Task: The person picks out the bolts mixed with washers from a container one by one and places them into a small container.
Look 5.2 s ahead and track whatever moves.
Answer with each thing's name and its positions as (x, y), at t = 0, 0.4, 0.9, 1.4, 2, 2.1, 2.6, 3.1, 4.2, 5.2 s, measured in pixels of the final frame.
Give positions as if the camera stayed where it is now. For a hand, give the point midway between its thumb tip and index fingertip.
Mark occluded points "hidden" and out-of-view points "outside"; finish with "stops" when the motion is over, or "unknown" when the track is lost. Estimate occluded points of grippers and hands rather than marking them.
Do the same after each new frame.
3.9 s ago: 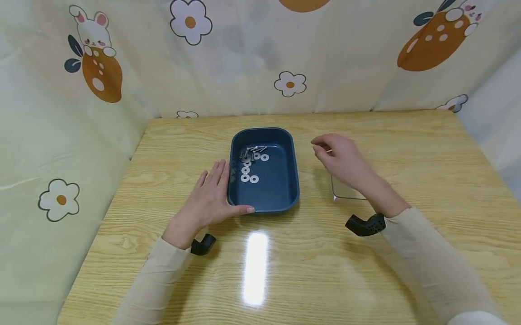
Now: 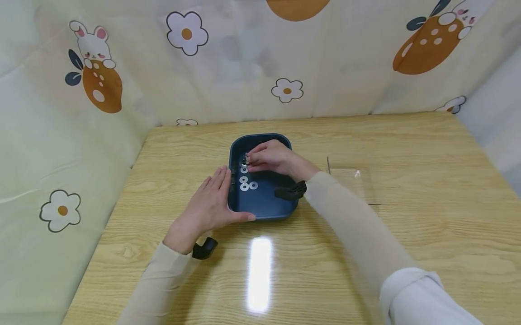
short silver bolt: (247, 159) (257, 156) (288, 154) (320, 159) (349, 161) (353, 163) (357, 166) (354, 171) hidden hidden
right hand: (256, 157) (267, 153) (299, 151) (329, 154) (357, 158) (360, 159) (363, 162) (360, 167) (357, 170) (348, 158)

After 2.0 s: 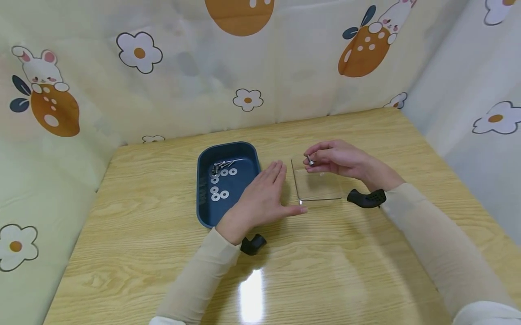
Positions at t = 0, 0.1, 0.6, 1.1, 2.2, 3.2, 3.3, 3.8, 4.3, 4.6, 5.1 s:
short silver bolt: (309, 160) (312, 162) (317, 164) (315, 169) hidden hidden hidden (305, 173) stops
right hand: (315, 157) (317, 157) (321, 160) (319, 165) (317, 168) (307, 157) (303, 157) (290, 156) (276, 156) (268, 156) (253, 158)

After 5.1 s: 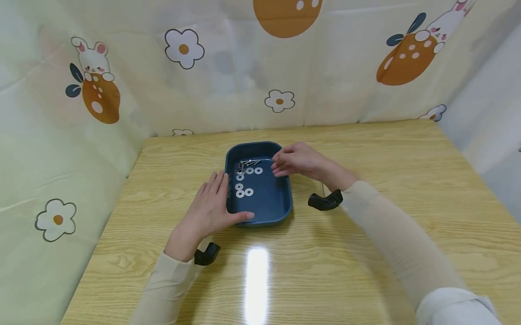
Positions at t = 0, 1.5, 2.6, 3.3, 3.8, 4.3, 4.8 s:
right hand: (282, 159) (254, 159) (247, 160) (246, 160) (242, 165) (241, 167) (249, 163)

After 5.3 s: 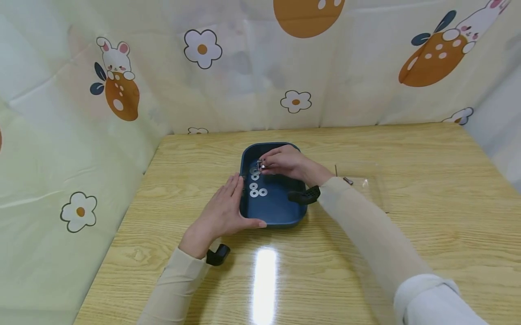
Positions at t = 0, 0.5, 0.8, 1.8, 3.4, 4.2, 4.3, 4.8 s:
short silver bolt: (263, 165) (277, 163) (289, 163) (336, 169) (343, 192) (351, 191) stops
right hand: (270, 161) (283, 159) (293, 158) (340, 164) (351, 182) (338, 164) (330, 162) (304, 158)

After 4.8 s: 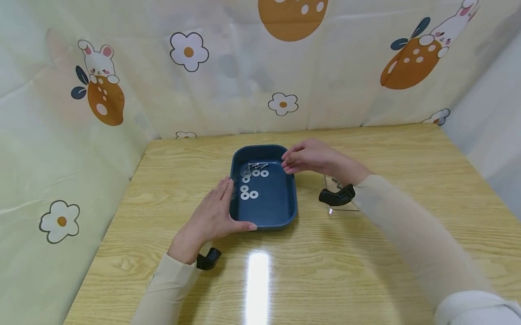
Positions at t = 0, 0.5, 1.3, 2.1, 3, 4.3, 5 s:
right hand: (292, 159) (277, 158) (264, 159) (259, 161) (255, 163) (249, 171) (255, 167)

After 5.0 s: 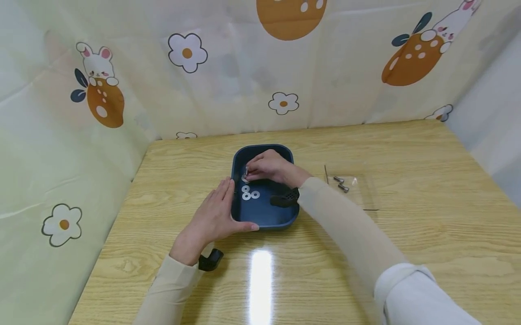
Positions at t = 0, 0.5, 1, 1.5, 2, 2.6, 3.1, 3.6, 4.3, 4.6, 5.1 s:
short silver bolt: (246, 172) (254, 168) (264, 166) (282, 164) (306, 165) (333, 169) (339, 178) (335, 184) stops
right hand: (255, 167) (263, 162) (272, 161) (289, 160) (313, 161) (339, 164) (345, 173) (340, 180) (341, 181) (344, 175) (338, 163)

